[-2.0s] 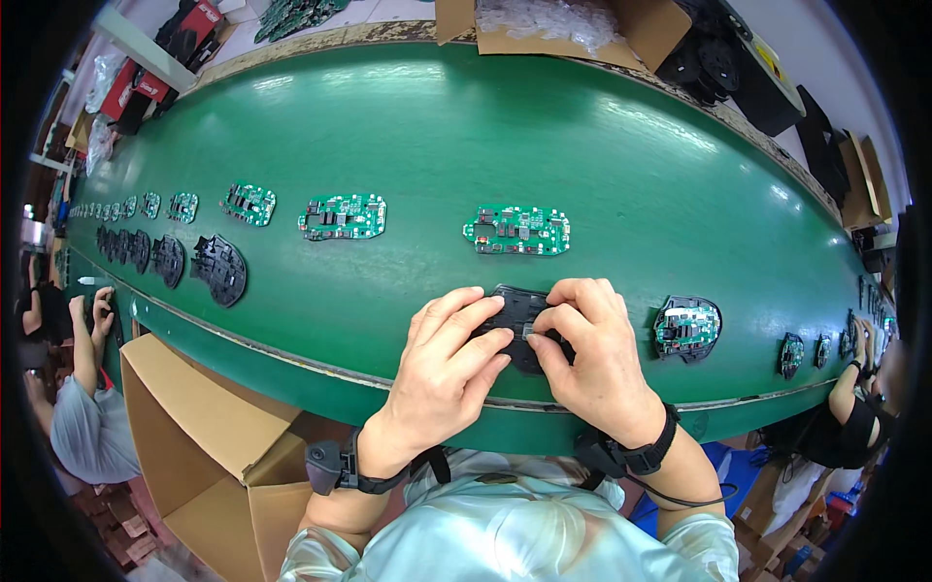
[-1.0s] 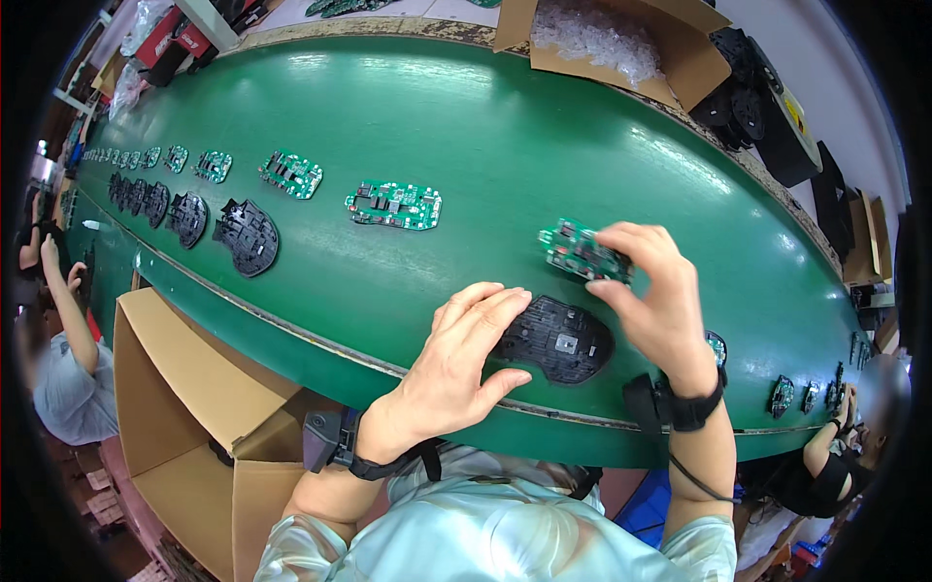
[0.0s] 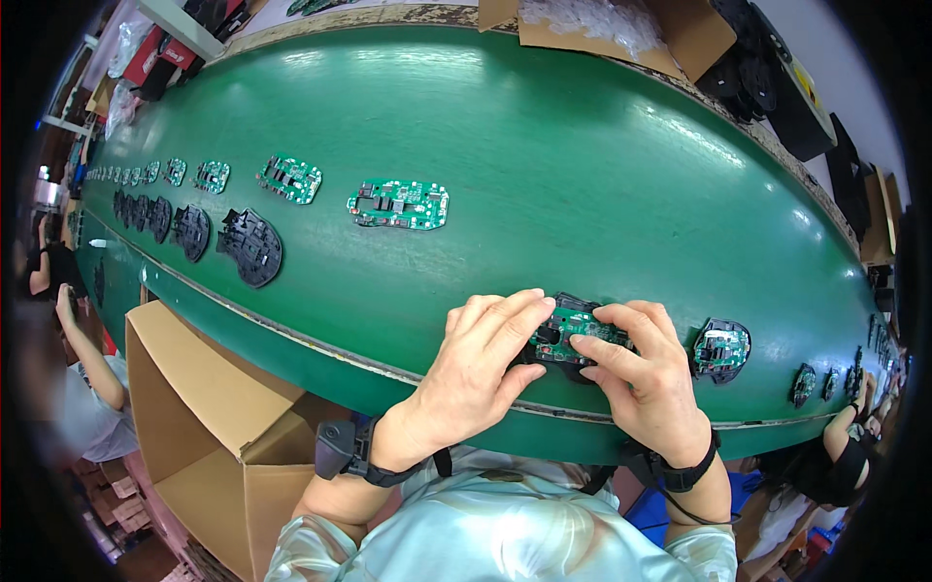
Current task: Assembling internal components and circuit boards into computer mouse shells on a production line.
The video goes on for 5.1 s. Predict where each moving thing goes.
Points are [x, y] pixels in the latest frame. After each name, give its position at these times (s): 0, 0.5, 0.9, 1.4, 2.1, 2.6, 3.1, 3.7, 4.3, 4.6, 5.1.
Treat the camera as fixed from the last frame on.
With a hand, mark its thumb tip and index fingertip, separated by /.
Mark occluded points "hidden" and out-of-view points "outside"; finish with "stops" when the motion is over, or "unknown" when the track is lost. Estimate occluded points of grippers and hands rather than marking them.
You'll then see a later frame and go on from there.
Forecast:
black mouse bottom shell: [574, 336] [628, 320] [649, 312] [651, 305] [657, 303] [668, 296] [676, 303] [691, 328] [715, 357] [723, 356] [745, 366]
green mouse circuit board: [577, 335] [635, 317] [657, 310] [658, 304] [662, 303] [673, 296] [680, 301] [694, 326] [721, 352] [728, 351] [750, 362]
left hand: [532, 373]/[552, 299] [605, 349]/[630, 282] [637, 336]/[660, 270] [641, 329]/[663, 264] [645, 325]/[669, 262] [655, 313]/[678, 259] [679, 316]/[691, 269] [688, 340]/[704, 308] [710, 375]/[732, 360] [727, 374]/[741, 362] [753, 392]/[769, 377]
right hand: [592, 369]/[580, 339] [655, 342]/[650, 315] [674, 332]/[675, 306] [677, 326]/[679, 299] [683, 328]/[684, 297] [695, 317]/[691, 289] [703, 321]/[701, 298] [714, 344]/[713, 330] [760, 364]/[770, 351] [752, 361]/[765, 353] [774, 376]/[784, 367]

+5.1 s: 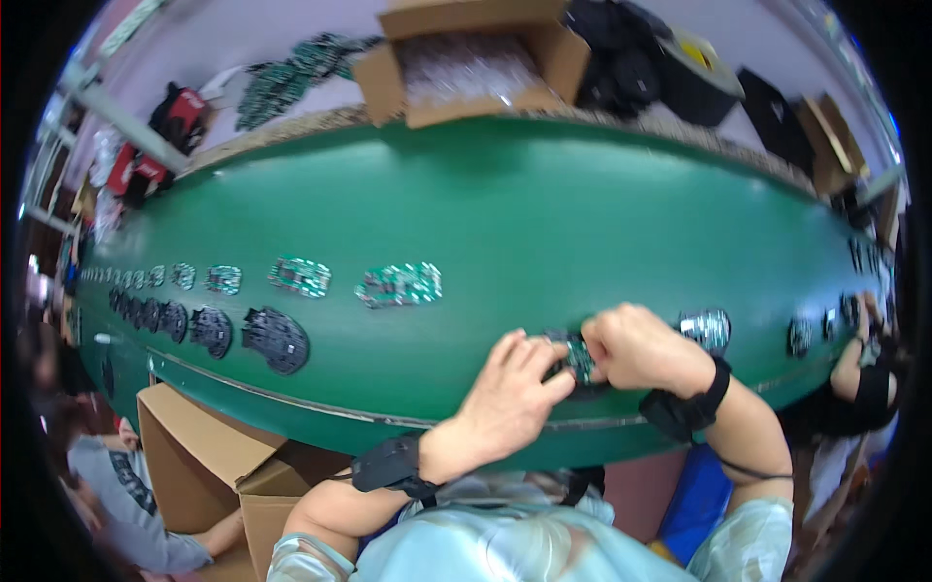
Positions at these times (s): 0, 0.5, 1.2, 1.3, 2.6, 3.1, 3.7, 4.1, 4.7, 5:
black mouse bottom shell: [571, 364] [602, 374] [631, 363] stops
black mouse bottom shell: [275, 339] [275, 339] [275, 339] [275, 339] [410, 365] [423, 356] [432, 360] [437, 362] [427, 363] [429, 363]
green mouse circuit board: [572, 358] [600, 371] [632, 358] stops
green mouse circuit board: [399, 285] [399, 285] [399, 285] [399, 285] [399, 285] [399, 285] [399, 285] [438, 289] [430, 362] [434, 363]
small clear plastic lens: hidden hidden hidden hidden [449, 368] [448, 363] [459, 367] [472, 366] hidden hidden
left hand: [548, 391]/[567, 372] [555, 398]/[567, 380] [318, 360]/[307, 340] [283, 351]/[273, 329] [424, 375]/[415, 349] [418, 372]/[412, 343] [425, 385]/[410, 342] [436, 407]/[422, 336] [438, 401]/[429, 334] unknown
right hand: [596, 369]/[605, 357] [537, 139]/[542, 131] [559, 112]/[560, 109] [544, 136]/[537, 131] [460, 373]/[463, 365] [458, 371]/[460, 361] [480, 333]/[476, 304] [479, 304]/[461, 266] [498, 396]/[476, 358] [497, 397]/[476, 362]

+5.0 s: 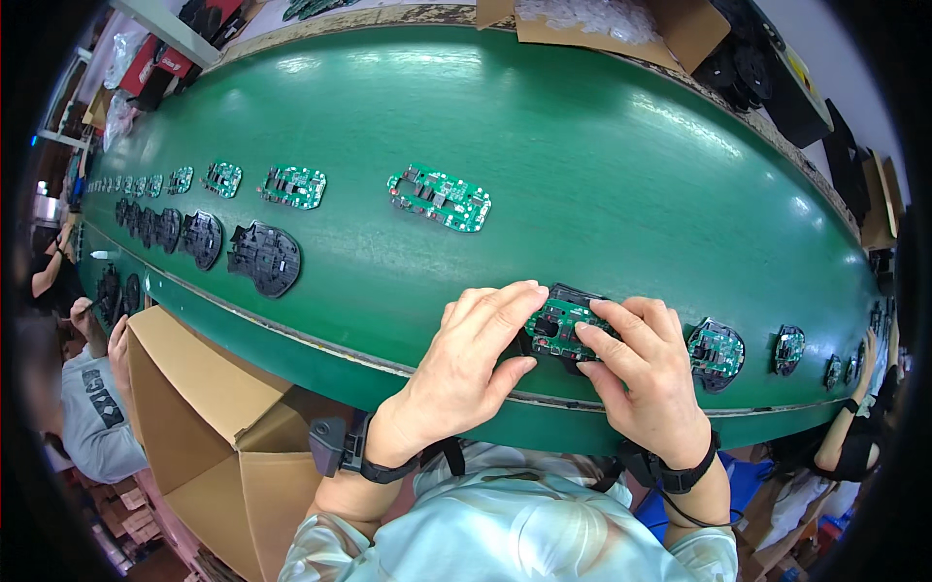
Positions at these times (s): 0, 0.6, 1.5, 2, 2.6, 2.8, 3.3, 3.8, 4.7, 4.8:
black mouse bottom shell: [568, 327] [579, 316] [578, 314] [588, 317] [587, 317] [587, 321] [589, 314] [576, 317] [581, 308] [582, 308]
green mouse circuit board: [571, 327] [577, 321] [574, 314] [579, 316] [583, 316] [584, 314] [587, 307] [576, 310] [582, 300] [583, 302]
right hand: [589, 366]/[586, 326] [578, 359]/[580, 320] [572, 350]/[576, 312] [567, 354]/[575, 317] [574, 345]/[579, 309] [592, 343]/[590, 315] [596, 322]/[597, 308] [585, 328]/[589, 306] [592, 317]/[588, 299] [590, 325]/[586, 310]

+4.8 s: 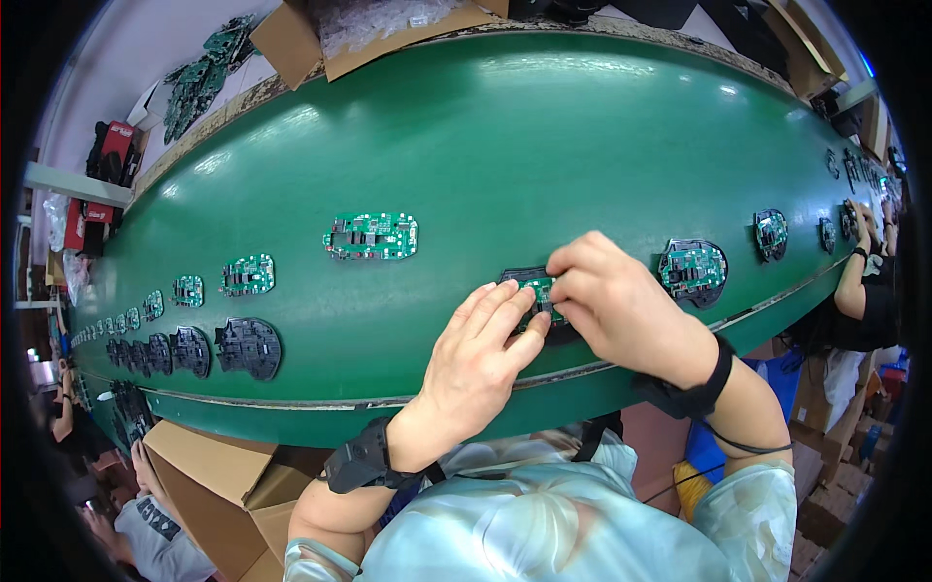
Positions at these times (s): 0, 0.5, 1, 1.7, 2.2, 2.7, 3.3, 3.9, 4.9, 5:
black mouse bottom shell: [545, 303] [555, 284] [561, 282] [554, 287] [567, 287] [578, 289] [593, 328] [551, 350] stops
black mouse bottom shell: [249, 348] [249, 348] [249, 348] [249, 348] [249, 348] [249, 348] [249, 348] [275, 374] [365, 362] [362, 363]
green mouse circuit board: [545, 295] [555, 277] [562, 276] [555, 282] [569, 281] [579, 283] [594, 323] [551, 344] stops
left hand: [517, 341]/[541, 314] [524, 335]/[539, 308] [517, 328]/[542, 300] [517, 332]/[537, 309] [519, 332]/[547, 301] [531, 333]/[564, 305] [564, 354]/[596, 315] [318, 369]/[288, 340] [433, 377]/[394, 319] [427, 377]/[391, 320]
right hand: [568, 307]/[557, 295] [571, 314]/[573, 300] [566, 293]/[563, 285] [574, 299]/[568, 270] [585, 294]/[576, 263] [594, 293]/[587, 266] [618, 289]/[601, 255] [462, 22]/[464, 15] [434, 353]/[430, 341] [433, 348]/[431, 342]

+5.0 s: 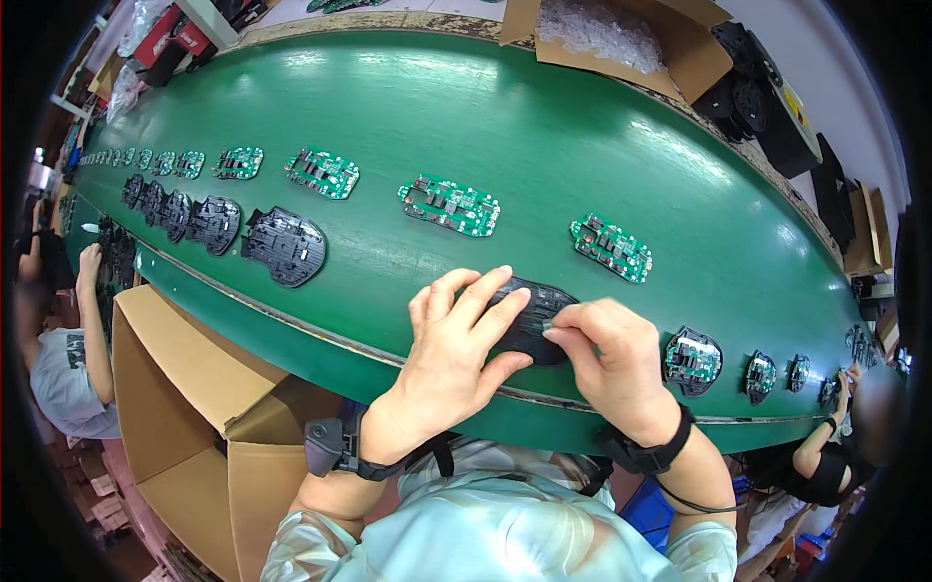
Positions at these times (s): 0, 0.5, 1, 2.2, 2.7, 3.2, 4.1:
green mouse circuit board: [610, 249] [610, 249] [610, 249] [535, 315] [542, 317] stops
small clear plastic lens: [549, 327] [530, 319] [531, 320] hidden hidden hidden hidden
left hand: [516, 362]/[523, 293] [499, 359]/[508, 298] [491, 356]/[505, 297] [486, 363]/[504, 277] [499, 364]/[524, 284] [499, 364]/[520, 283] [498, 349]/[531, 285]
right hand: [553, 335]/[560, 328] [535, 331]/[550, 322] [535, 331]/[547, 320] [566, 356]/[559, 312] [567, 356]/[557, 313] [559, 357]/[552, 315] [549, 352]/[546, 310]

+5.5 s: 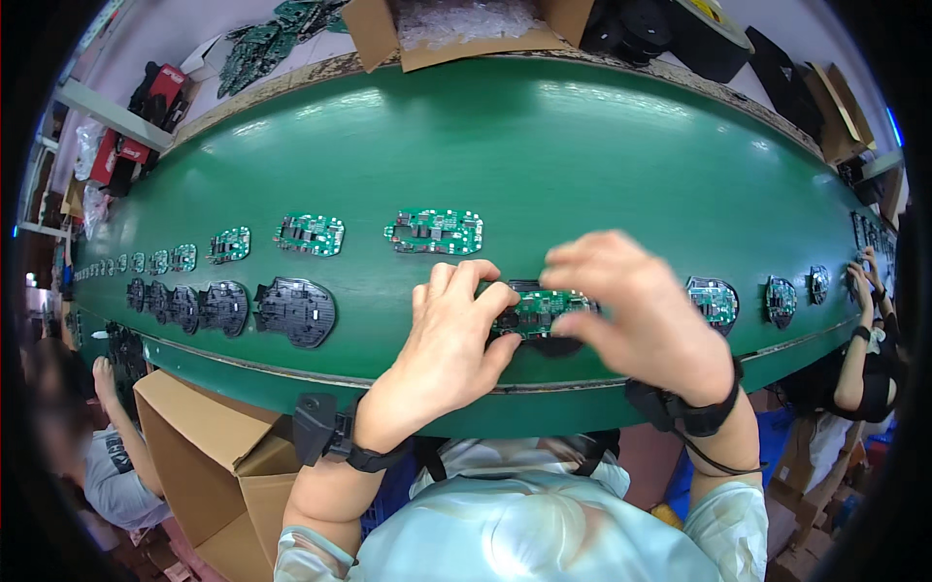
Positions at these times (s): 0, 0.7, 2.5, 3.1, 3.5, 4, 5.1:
black mouse bottom shell: [296, 310] [296, 310] [359, 312] [395, 316] stops
green mouse circuit board: [434, 231] [434, 231] [434, 231] [434, 231] [434, 231] [434, 231] [465, 228]
small clear plastic lens: hidden hidden [466, 332] [407, 317] stops
left hand: [508, 338]/[511, 298] [460, 338]/[461, 326] [349, 325]/[336, 298] [392, 335]/[383, 300] [390, 333]/[380, 295] [387, 333]/[377, 295] [382, 331]/[373, 295]
right hand: [565, 315]/[556, 278] [558, 166]/[558, 144] [484, 329]/[468, 320] [422, 323]/[417, 310] [422, 323]/[417, 310] [427, 315]/[423, 299] [504, 255]/[484, 210]

